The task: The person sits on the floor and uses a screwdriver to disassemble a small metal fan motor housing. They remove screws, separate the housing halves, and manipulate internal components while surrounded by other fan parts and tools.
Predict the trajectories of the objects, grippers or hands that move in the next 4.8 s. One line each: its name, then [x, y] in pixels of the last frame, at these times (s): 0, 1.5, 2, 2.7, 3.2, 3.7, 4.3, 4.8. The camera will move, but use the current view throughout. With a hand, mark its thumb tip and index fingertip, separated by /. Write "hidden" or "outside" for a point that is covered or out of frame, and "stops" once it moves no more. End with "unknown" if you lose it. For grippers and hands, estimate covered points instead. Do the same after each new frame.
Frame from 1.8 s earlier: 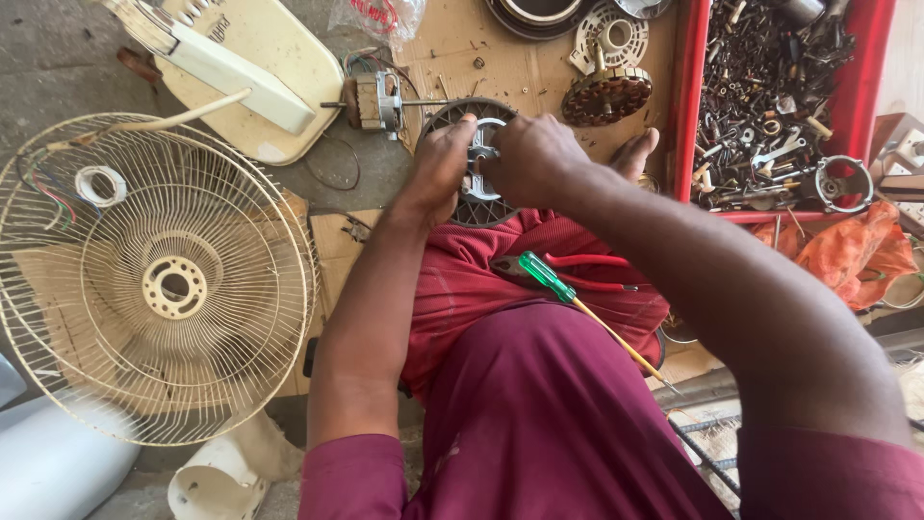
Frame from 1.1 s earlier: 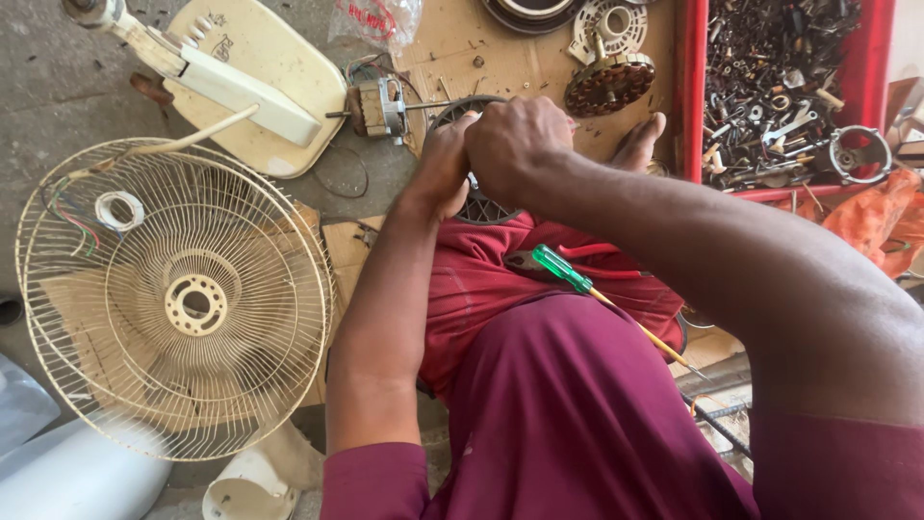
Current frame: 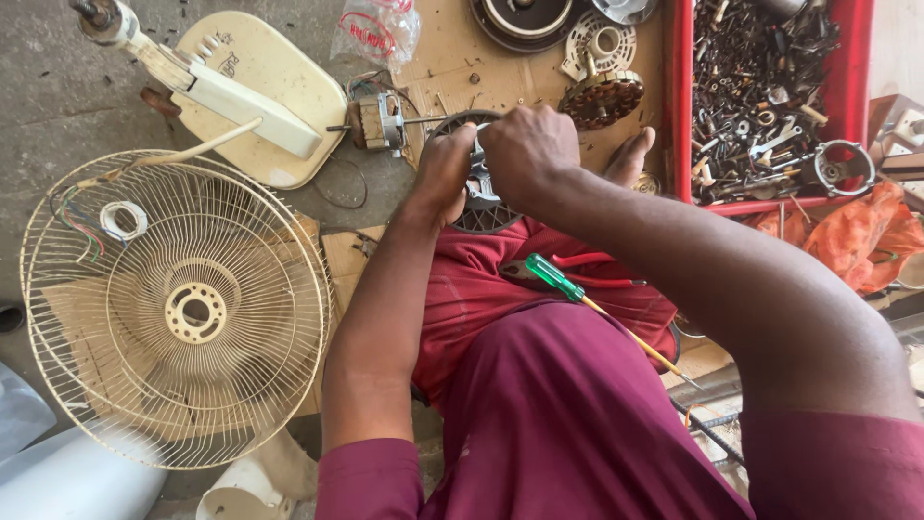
silver metal motor end housing: [482, 168] [471, 170] [466, 167] [464, 171] [461, 165] [457, 165] [448, 151] [443, 147]
small yellow-handled screwdriver: [484, 126] hidden hidden hidden hidden [484, 130] [459, 140] [458, 140]
left hand: [467, 125]/[488, 142] [485, 165]/[465, 153] [480, 163]/[472, 146] [475, 164]/[464, 147] [472, 163]/[461, 146] [470, 161]/[463, 142] [463, 161]/[464, 147] [454, 161]/[459, 149]
right hand: [508, 156]/[505, 159] [514, 166]/[516, 165] [501, 169]/[507, 165] [494, 177]/[503, 171] [491, 175]/[493, 166] [494, 161]/[497, 137] [475, 156]/[476, 150] [473, 158]/[480, 156]

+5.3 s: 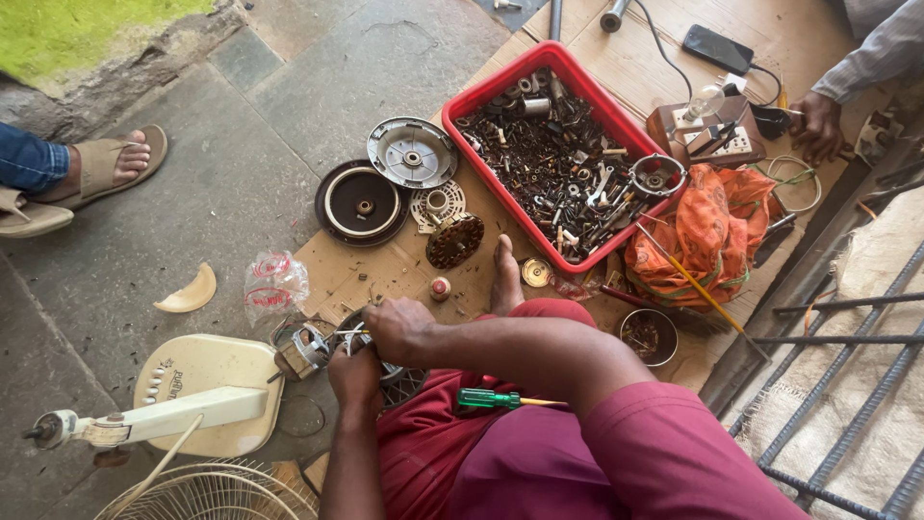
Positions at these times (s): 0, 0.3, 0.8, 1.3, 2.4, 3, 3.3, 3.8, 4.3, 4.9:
silver metal motor end housing: [362, 348] [373, 384] [376, 349] [449, 319] [391, 371] [386, 377] [388, 382] [399, 375] [419, 366] [435, 360]
small yellow-handled screwdriver: [362, 334] [418, 310] [492, 278] [466, 345] [491, 344] [499, 347] [500, 348] [501, 345] [472, 333] [466, 335]
left hand: [374, 345]/[372, 338] [368, 378]/[365, 369] [374, 344]/[370, 336] [433, 308]/[427, 305] [385, 360]/[376, 349] [379, 371]/[372, 360] [380, 375]/[371, 364] [399, 383]/[382, 365] [419, 377]/[402, 358] [438, 373]/[418, 349]
right hand: [381, 335]/[384, 330] [454, 294]/[441, 286] [475, 285]/[471, 281] [448, 324]/[435, 328] [484, 359]/[471, 360] [467, 358]/[469, 357] [467, 346]/[472, 349] [470, 347]/[461, 340] [449, 339]/[442, 334] [436, 352]/[426, 342]

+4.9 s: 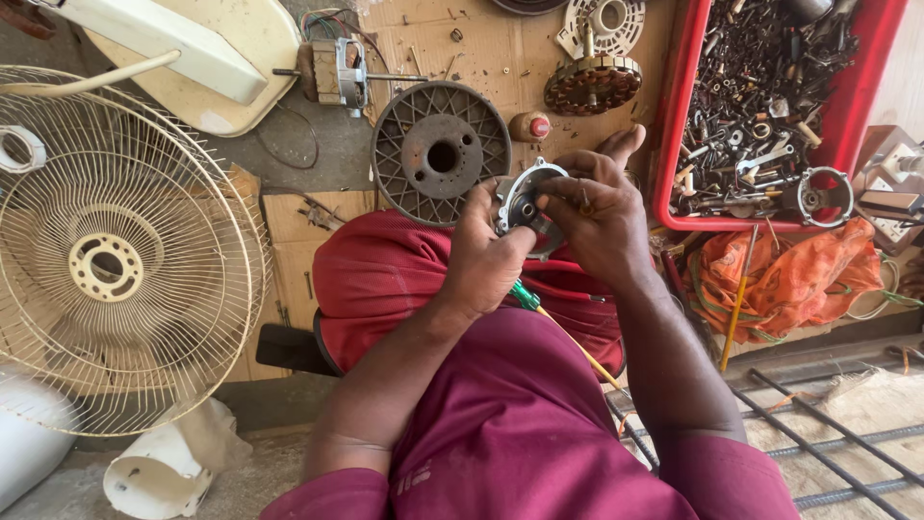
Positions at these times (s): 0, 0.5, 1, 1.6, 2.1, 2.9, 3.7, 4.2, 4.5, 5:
silver metal motor end housing: [534, 209] [537, 214] [540, 221] [543, 215] [539, 218] [452, 173] [450, 160] stops
small yellow-handled screwdriver: [599, 219] [597, 219] [611, 237] [607, 236] [609, 227] [505, 164] [497, 165] [488, 163] [480, 157] [527, 139]
left hand: [530, 227]/[520, 180] [534, 232]/[525, 188] [537, 230]/[524, 200] [542, 228]/[528, 198] [538, 223]/[526, 199] [445, 149]/[444, 143] [447, 127]/[421, 114] [450, 127]/[424, 114] [449, 126]/[427, 111] [445, 137]/[440, 132]
right hand: [542, 203]/[542, 184] [547, 203]/[570, 189] [561, 224]/[578, 202] [566, 217]/[583, 201] [559, 216]/[578, 203] [464, 163]/[472, 139] [505, 176]/[495, 154] [495, 165]/[484, 149] [487, 153]/[491, 153] [553, 146]/[545, 147]

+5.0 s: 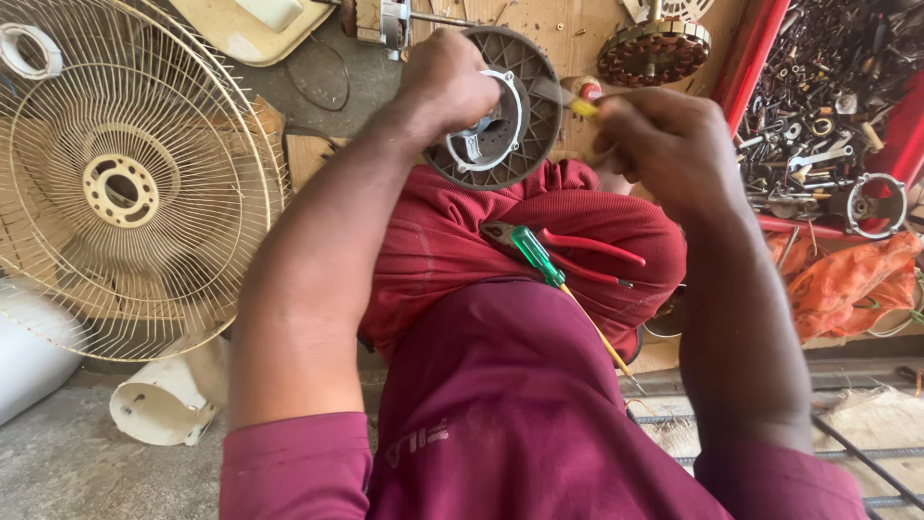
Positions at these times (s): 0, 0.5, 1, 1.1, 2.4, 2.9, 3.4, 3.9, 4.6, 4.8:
silver metal motor end housing: [484, 121] [351, 172] [345, 177] [347, 157] [355, 136] [418, 125] [314, 99] [441, 118] [503, 138] [503, 134]
small yellow-handled screwdriver: [580, 105] [567, 121] [669, 48] [640, 49] hidden [574, 74] [626, 78] [578, 84] [638, 158] [620, 167]
dark gray plastic spool: [485, 108] [477, 101] [566, 8] [545, 3] [406, 26] [473, 61] [531, 57] [495, 52] [489, 113] [489, 113]
left hand: [487, 93]/[482, 88] [345, 149]/[352, 112] [330, 150]/[342, 114] [329, 130]/[354, 83] [335, 113]/[349, 97] [397, 91]/[410, 79] [286, 71]/[295, 53] [433, 95]/[421, 87] [503, 110]/[494, 101] [498, 113]/[490, 105]
right hand: [609, 116]/[596, 118] [524, 119]/[533, 118] outside outside [511, 83]/[495, 83] [594, 48]/[562, 62] [602, 53]/[601, 56] [551, 67]/[552, 71] [618, 144]/[611, 125] [603, 152]/[598, 143]

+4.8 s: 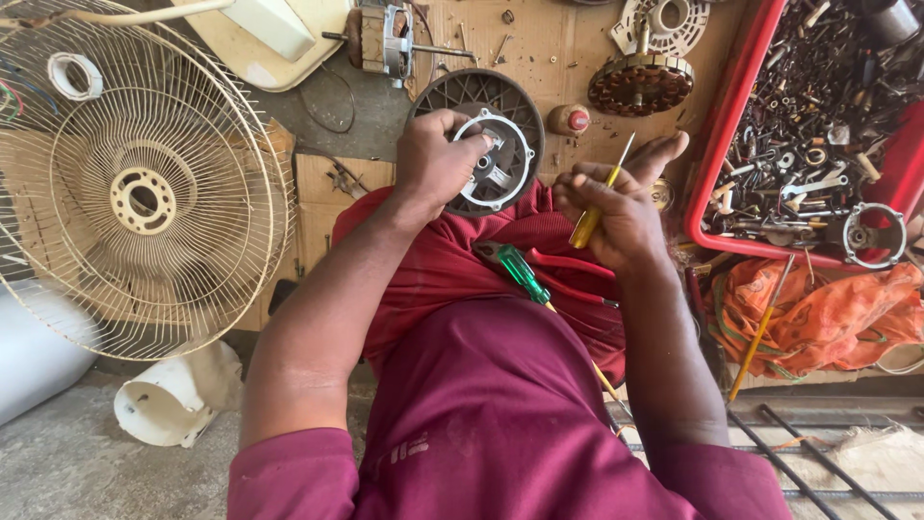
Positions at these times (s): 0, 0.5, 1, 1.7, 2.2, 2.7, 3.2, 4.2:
silver metal motor end housing: [489, 160] [484, 149] [466, 133] [470, 137] [491, 149] [498, 152] [500, 154] [515, 174]
small yellow-handled screwdriver: [602, 194] [593, 189] [577, 198] [541, 221] [537, 192] [524, 191] [526, 189] [613, 143]
left hand: [484, 142]/[477, 133] [471, 144]/[475, 134] [449, 137]/[465, 123] [464, 142]/[494, 141] [473, 145]/[478, 138] [480, 141]/[482, 140] [481, 143]/[480, 135] [497, 160]/[505, 152]
right hand: [585, 178]/[582, 170] [580, 188]/[571, 163] [563, 196]/[555, 173] [523, 224]/[510, 187] [541, 213]/[544, 184] [525, 201]/[524, 184] [528, 192]/[533, 199] [591, 165]/[603, 139]

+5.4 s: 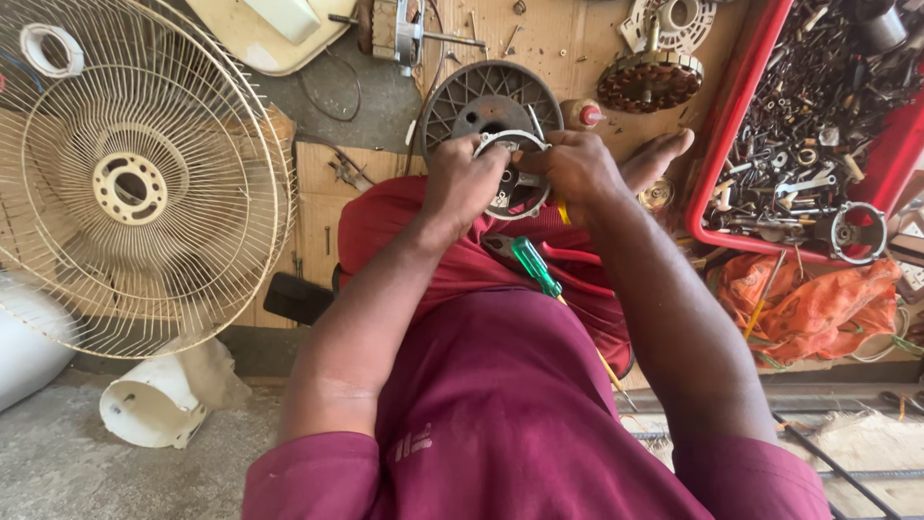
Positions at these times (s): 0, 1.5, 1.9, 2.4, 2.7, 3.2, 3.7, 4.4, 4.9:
silver metal motor end housing: [513, 173] [541, 182] [513, 177] [536, 179] [555, 197] [568, 202] [574, 203] [583, 219] [583, 234]
small yellow-handled screwdriver: [549, 166] [594, 228] [615, 236] [640, 232] [631, 227] [629, 220] [644, 217] [667, 212] [649, 228]
left hand: [498, 146]/[500, 157] [533, 153]/[544, 154] [497, 154]/[503, 152] [524, 169]/[526, 163] [546, 216]/[540, 171] [576, 242]/[562, 182] [583, 247]/[565, 187] [571, 259]/[568, 194] [568, 275]/[578, 209]
right hand: [520, 156]/[518, 150] [574, 201]/[563, 183] [601, 199]/[594, 199] [605, 207]/[602, 191] [587, 207]/[582, 184] [577, 206]/[586, 181] [577, 209]/[583, 185] [588, 208]/[647, 180] [589, 236]/[623, 182]

